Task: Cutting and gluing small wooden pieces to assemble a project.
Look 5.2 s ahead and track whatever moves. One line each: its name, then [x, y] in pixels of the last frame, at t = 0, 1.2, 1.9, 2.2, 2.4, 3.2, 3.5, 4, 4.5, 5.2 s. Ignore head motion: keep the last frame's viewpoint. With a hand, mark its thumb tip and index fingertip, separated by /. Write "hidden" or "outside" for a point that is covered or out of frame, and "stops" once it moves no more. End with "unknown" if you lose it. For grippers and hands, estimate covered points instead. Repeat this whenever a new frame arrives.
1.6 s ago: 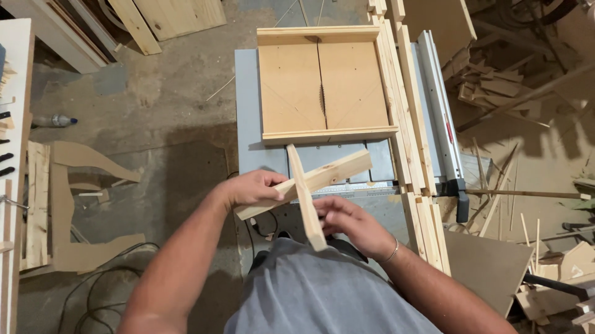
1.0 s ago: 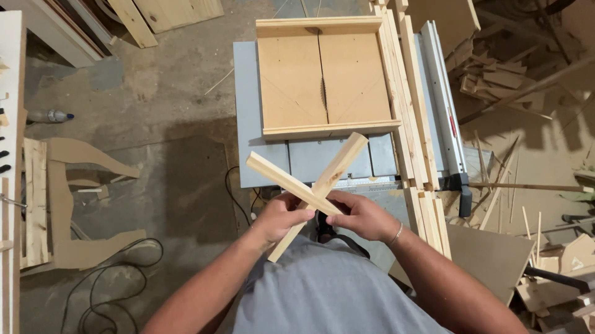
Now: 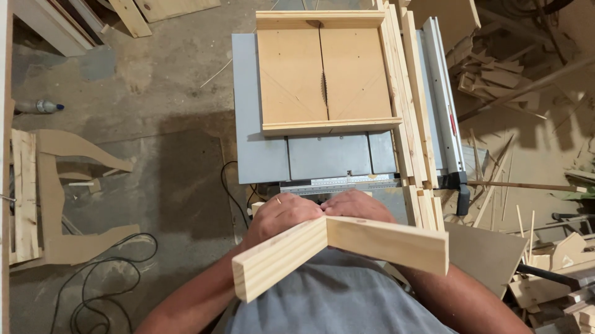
short notched pine strip with dark knot: [327, 230] [333, 229] [333, 224] [327, 186] [327, 182] [341, 185] [349, 174] [349, 162] [339, 173] [341, 170]
short notched pine strip: [318, 232] [324, 232] [323, 228] [322, 184] [321, 182] [337, 181] [347, 172] [345, 158] [330, 172] [337, 170]
left hand: [295, 257]/[323, 214] [320, 237]/[324, 217] [324, 225]/[322, 210] [313, 216]/[304, 191] [309, 209]/[304, 191] [321, 203]/[315, 194] [328, 190]/[323, 185] [338, 177]/[331, 162] [336, 189]/[322, 168] [322, 198]/[316, 186]
right hand: [342, 242]/[328, 213] [342, 229]/[324, 207] [328, 234]/[325, 203] [327, 207]/[336, 197] [325, 207]/[334, 196] [340, 207]/[346, 195] [354, 185]/[356, 186] [359, 154]/[352, 175] [341, 164]/[344, 179] [342, 161]/[340, 183]

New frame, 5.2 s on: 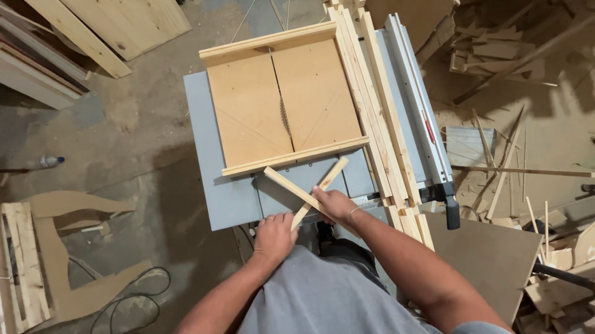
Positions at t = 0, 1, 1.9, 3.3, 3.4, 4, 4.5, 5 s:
short notched pine strip with dark knot: [314, 199] [294, 197] [291, 206] [288, 194] stops
short notched pine strip: [310, 199] [285, 233] [288, 198] [287, 187] stops
left hand: [298, 231]/[290, 221] [275, 212]/[281, 225] [255, 220]/[235, 203] [245, 212]/[234, 205] [245, 212]/[235, 206] [246, 213]/[235, 206] [243, 214]/[228, 202] [239, 216]/[233, 199]
right hand: [313, 190]/[316, 211] [305, 260]/[305, 259] [299, 207]/[296, 191] [338, 192]/[341, 180] [336, 191]/[342, 182] [337, 190]/[341, 178] [337, 193]/[342, 170] [336, 195]/[334, 177]

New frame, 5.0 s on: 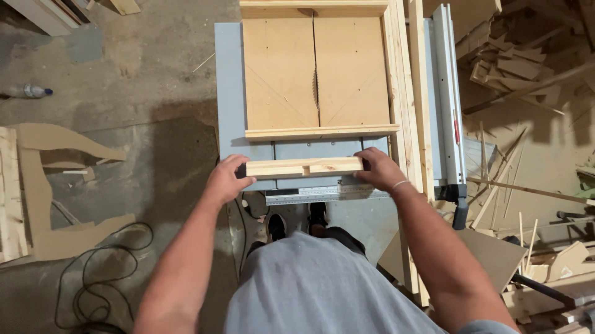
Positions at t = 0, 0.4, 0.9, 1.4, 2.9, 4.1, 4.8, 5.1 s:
short notched pine strip with dark knot: [305, 171] [312, 173] [313, 177] [312, 178] [301, 172] [299, 166] [313, 199] [309, 207]
short notched pine strip: [305, 163] [311, 161] [311, 164] [311, 165] [301, 164] [324, 202] [321, 190] [313, 195]
left hand: [254, 181]/[250, 163] [236, 183]/[232, 168] [232, 189]/[228, 174] [232, 189]/[229, 174] [231, 156]/[238, 159] [301, 164]/[292, 151] [309, 203]/[312, 198] [318, 232]/[309, 205]
right hand: [355, 176]/[356, 158] [383, 166]/[381, 155] [390, 172]/[387, 163] [391, 174]/[388, 164] [344, 183]/[361, 158] [315, 234]/[322, 219] [325, 220]/[333, 201] [319, 220]/[327, 211]

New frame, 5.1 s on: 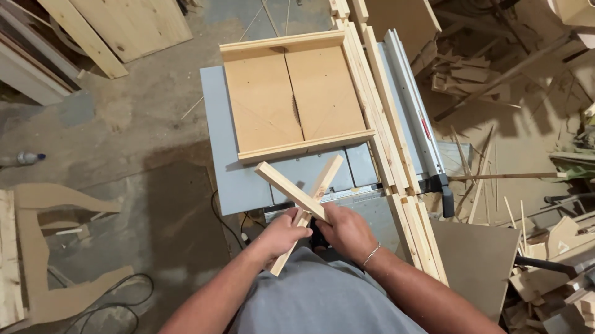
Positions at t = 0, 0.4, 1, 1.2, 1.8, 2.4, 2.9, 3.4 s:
short notched pine strip with dark knot: [306, 214] [307, 214] [307, 214] [307, 214] [315, 240] [324, 245] [361, 240] [356, 228]
short notched pine strip: [308, 203] [308, 205] [302, 210] [300, 213] [304, 245] [286, 246] [325, 232] [322, 229]
left hand: [317, 233]/[305, 213] [314, 225]/[310, 216] [313, 220]/[310, 217] [313, 222]/[303, 217] [309, 250]/[310, 229] [315, 264]/[313, 242] [344, 255]/[346, 232] [352, 253]/[357, 222]
right hand: [316, 223]/[323, 214] [317, 226]/[326, 216] [317, 234]/[322, 221] [311, 238]/[318, 224] [321, 250]/[315, 231] [328, 266]/[325, 238] [372, 261]/[375, 254] [362, 252]/[356, 235]

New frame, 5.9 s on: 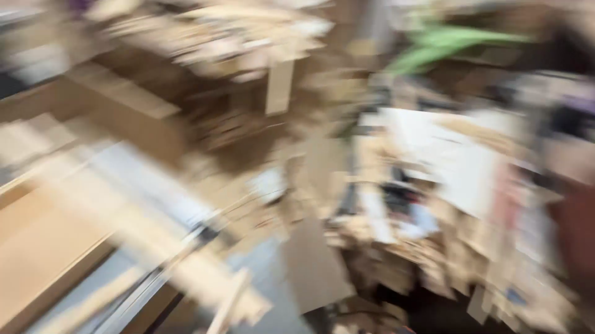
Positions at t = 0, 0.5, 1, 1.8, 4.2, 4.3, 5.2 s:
short notched pine strip with dark knot: [228, 304] outside outside outside hidden outside outside
white glue bottle: hidden hidden hidden [15, 307] hidden outside outside
left hand: [234, 331]/[232, 308] outside outside outside unknown

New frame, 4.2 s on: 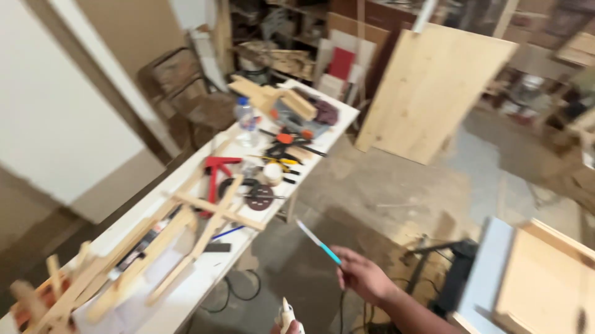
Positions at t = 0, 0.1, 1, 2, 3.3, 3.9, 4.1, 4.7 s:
white glue bottle: hidden [308, 330] outside outside outside outside outside outside
knife with teal handle: [323, 246] [365, 277] outside outside outside outside outside outside
right hand: [342, 262]/[330, 250] [378, 309]/[361, 290] outside outside outside outside outside outside

